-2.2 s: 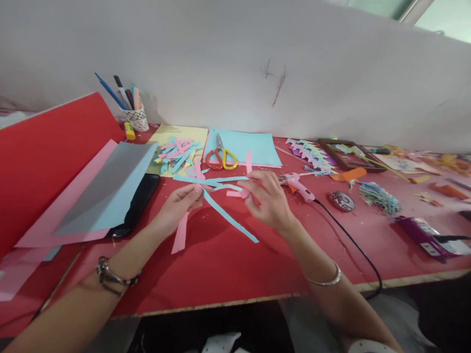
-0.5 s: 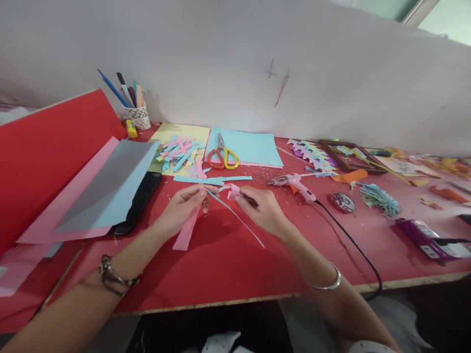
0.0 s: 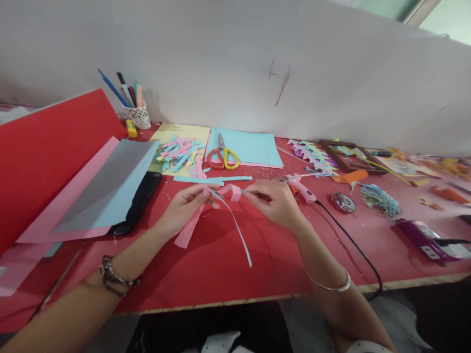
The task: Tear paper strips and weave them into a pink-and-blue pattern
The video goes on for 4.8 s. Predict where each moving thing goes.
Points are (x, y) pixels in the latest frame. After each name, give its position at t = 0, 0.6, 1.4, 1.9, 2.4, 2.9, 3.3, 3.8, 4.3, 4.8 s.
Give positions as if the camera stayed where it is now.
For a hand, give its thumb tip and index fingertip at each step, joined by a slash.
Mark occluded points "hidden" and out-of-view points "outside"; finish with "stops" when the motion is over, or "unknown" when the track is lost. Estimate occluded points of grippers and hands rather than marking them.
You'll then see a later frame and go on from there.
folded pink paper strip: (234, 192) (229, 198) (233, 185) (223, 195) (228, 211) (226, 196) (227, 198) hidden hidden hidden
left hand: (213, 192)/(219, 190) (210, 190)/(206, 193) (208, 192)/(203, 197) (210, 196)/(205, 201) (212, 196)/(209, 202) (212, 193)/(210, 201) (214, 193)/(212, 204) (219, 196)/(213, 205) (216, 192)/(211, 210) (215, 194)/(209, 209)
right hand: (246, 193)/(244, 201) (248, 178)/(249, 183) (226, 193)/(225, 168) (223, 193)/(220, 190) (219, 196)/(215, 191) (219, 198)/(220, 199) (223, 194)/(222, 204) (220, 197)/(226, 213) (222, 198)/(230, 213) (219, 200)/(225, 216)

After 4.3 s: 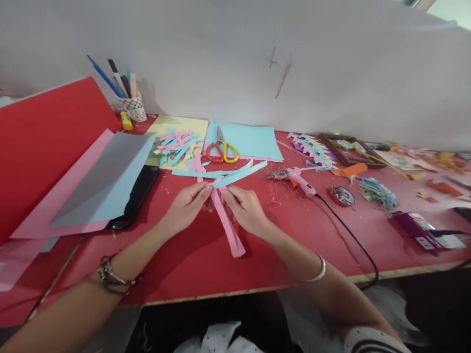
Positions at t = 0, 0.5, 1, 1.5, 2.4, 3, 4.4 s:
folded pink paper strip: hidden hidden (234, 224) (235, 223) (235, 225) (242, 229) (240, 232)
left hand: (216, 186)/(212, 204) (215, 187)/(210, 203) (218, 194)/(215, 203) (218, 194)/(214, 204) (215, 191)/(216, 198) stops
right hand: (222, 191)/(231, 206) (220, 194)/(226, 210) (221, 191)/(220, 192) (223, 189)/(221, 193) (220, 193)/(222, 196) (220, 192)/(222, 203) (220, 193)/(221, 198)

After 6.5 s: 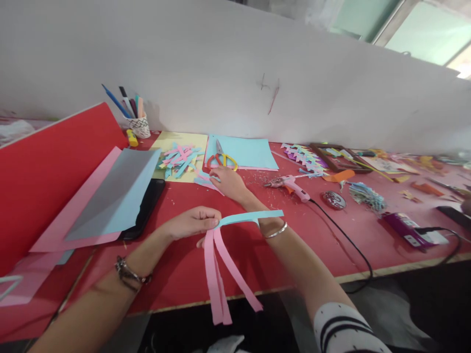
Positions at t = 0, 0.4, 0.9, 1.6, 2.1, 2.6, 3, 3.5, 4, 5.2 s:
folded pink paper strip: (236, 273) (236, 268) (237, 262) (237, 261) (237, 262) (237, 264) (237, 265) (236, 265) (238, 262) (238, 249)
folded pink paper strip: (207, 179) (207, 179) (207, 179) (200, 177) (207, 182) (199, 178) (221, 191) (224, 203) (224, 203) (206, 184)
blue paper strip: (205, 179) (218, 179) (201, 166) (230, 173) stops
small woven paper fish: (201, 178) (201, 178) (201, 178) (200, 178) (202, 176) (202, 188) (202, 188) (196, 190) (179, 192) (179, 192)
left hand: (220, 224)/(213, 234) (221, 222)/(213, 231) (220, 220)/(212, 230) (221, 220)/(213, 230) (221, 219)/(213, 229) (222, 222)/(214, 230) (224, 224)/(214, 232) (224, 224)/(214, 232) (222, 220)/(214, 230) (226, 215)/(214, 228)
right hand: (212, 178)/(209, 177) (202, 181)/(202, 177) (202, 167)/(201, 172) (199, 183)/(200, 177) (201, 177)/(202, 171) (206, 165)/(205, 169) (219, 173)/(216, 174) (199, 189)/(192, 186) (196, 177)/(192, 172) (202, 194)/(203, 184)

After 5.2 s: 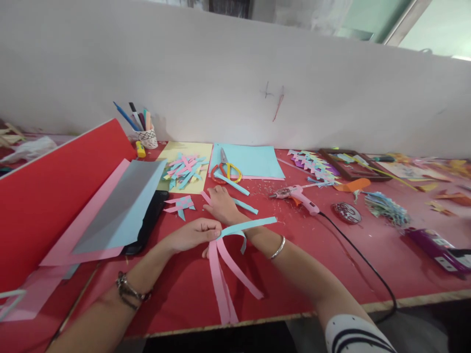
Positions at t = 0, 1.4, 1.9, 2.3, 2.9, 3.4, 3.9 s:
pink-and-blue paper strip weave: (218, 238) (213, 228) (219, 229) (221, 233) (223, 236) (225, 233) (221, 226)
folded pink paper strip: (238, 272) (235, 258) (240, 263) (239, 266) (240, 270) hidden hidden
folded pink paper strip: (207, 198) (288, 177) (282, 188) (283, 190) (283, 195) (276, 210) (279, 224)
left hand: (225, 234)/(214, 245) (219, 224)/(207, 236) (219, 224)/(211, 236) (223, 227)/(214, 241) (225, 230)/(215, 243) (225, 226)/(219, 236) (216, 224)/(211, 234)
right hand: (205, 206)/(206, 195) (287, 182)/(285, 187) (282, 190)/(280, 192) (282, 191)/(277, 192) (282, 192)/(278, 192) (275, 205)/(267, 206) (277, 207)/(267, 210)

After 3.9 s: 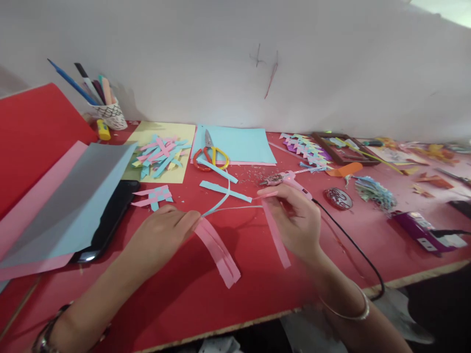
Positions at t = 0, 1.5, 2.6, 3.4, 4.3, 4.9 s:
pink-and-blue paper strip weave: (202, 222) (202, 225) (205, 231) (199, 220) (210, 224) (212, 228)
folded pink paper strip: (272, 226) (240, 202) (229, 238) (230, 230) (238, 242) (239, 249)
left hand: (193, 221)/(190, 231) (198, 223)/(196, 225) (198, 227)/(201, 233) (194, 214)/(194, 229) (208, 221)/(205, 236) (209, 224)/(205, 238)
right hand: (268, 198)/(256, 201) (251, 209)/(244, 210) (250, 205)/(235, 205) (231, 222)/(227, 211) (228, 219)/(229, 238) (225, 223)/(242, 240)

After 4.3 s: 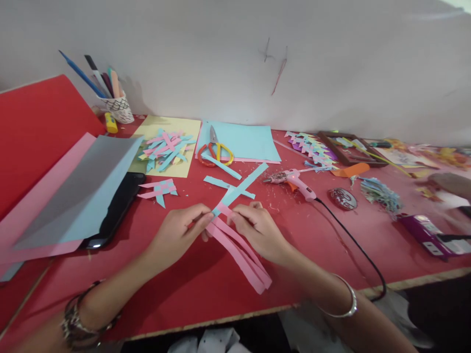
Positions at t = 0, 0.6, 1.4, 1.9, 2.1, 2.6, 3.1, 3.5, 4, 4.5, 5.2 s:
pink-and-blue paper strip weave: (214, 218) (216, 221) (218, 224) (217, 226) (215, 225) (211, 220) (210, 234) (206, 240) stops
folded pink paper strip: (241, 236) (242, 243) (242, 250) (243, 253) (240, 254) (233, 227) (235, 231) (232, 232) (233, 231) (235, 232) (231, 233)
left hand: (212, 214)/(209, 229) (213, 217)/(209, 231) (215, 219)/(211, 234) (214, 220)/(205, 237) (214, 216)/(201, 234) (205, 209)/(196, 226) (200, 227)/(188, 246) (199, 233)/(190, 245) (196, 231)/(200, 233) (201, 231)/(204, 235) (211, 253)/(206, 240)
right hand: (232, 213)/(232, 232) (229, 217)/(245, 234) (228, 223)/(247, 233) (228, 228)/(247, 237) (220, 228)/(239, 239) (217, 245)/(214, 253) (241, 242)/(257, 242) (249, 232)/(268, 234) (253, 229)/(250, 228) (258, 225)/(252, 226) (250, 237)/(245, 233)

